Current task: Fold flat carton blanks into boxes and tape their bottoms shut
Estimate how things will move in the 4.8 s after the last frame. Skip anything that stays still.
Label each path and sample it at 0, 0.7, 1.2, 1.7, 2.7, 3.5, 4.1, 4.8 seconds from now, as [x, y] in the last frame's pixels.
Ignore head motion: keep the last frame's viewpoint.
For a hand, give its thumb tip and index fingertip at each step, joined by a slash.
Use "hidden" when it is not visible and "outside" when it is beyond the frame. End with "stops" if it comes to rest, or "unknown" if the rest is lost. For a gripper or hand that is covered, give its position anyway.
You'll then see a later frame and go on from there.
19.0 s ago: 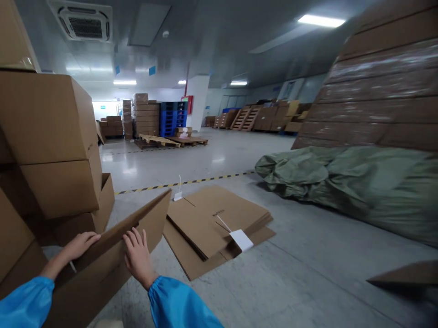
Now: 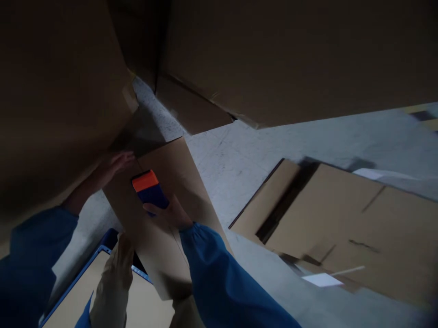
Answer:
brown cardboard carton: [164, 214] [167, 209] [198, 229] [205, 221] stops
blue and orange tape dispenser: [149, 191] [151, 197] [192, 228] [193, 226] [190, 238] [193, 238] [196, 237] [198, 237]
left hand: [129, 156]/[134, 158] [141, 155]/[143, 155] [184, 176]/[178, 170] [202, 206]/[191, 215] [201, 226]/[192, 228] unknown
right hand: [142, 208]/[153, 212] [144, 211]/[152, 217] [183, 243]/[188, 249] [186, 241]/[188, 248] [185, 256]/[195, 258] [187, 257]/[201, 259] [188, 258]/[191, 265] [186, 251]/[190, 257]

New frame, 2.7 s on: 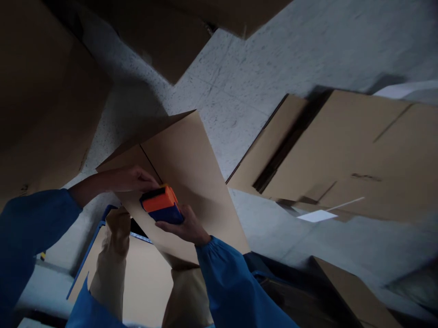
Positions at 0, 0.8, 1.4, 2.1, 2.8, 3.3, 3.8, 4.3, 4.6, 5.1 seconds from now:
blue and orange tape dispenser: [162, 205] [164, 205] [167, 203] [168, 203] [155, 185] [152, 184] [149, 166] [150, 173] [149, 183] [158, 195]
right hand: [155, 225]/[169, 224] [157, 224]/[174, 224] [155, 226]/[165, 231] [153, 219]/[163, 223] [146, 203]/[155, 208] [143, 203]/[153, 205] [142, 190]/[157, 193] [140, 194]/[151, 198] [139, 200]/[152, 204] [148, 212]/[164, 218]

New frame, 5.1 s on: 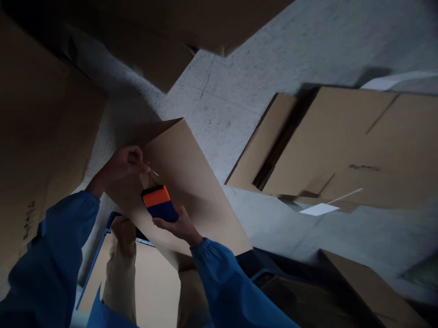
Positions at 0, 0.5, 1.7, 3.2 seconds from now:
blue and orange tape dispenser: [159, 204] [157, 200] [168, 206] [193, 234]
left hand: [150, 173]/[139, 163] [141, 164]/[123, 161] [130, 141]/[113, 137] [154, 156]/[144, 138]
right hand: [151, 221]/[166, 226] [150, 216]/[164, 222] [158, 218]/[167, 226] [189, 245]/[195, 254]

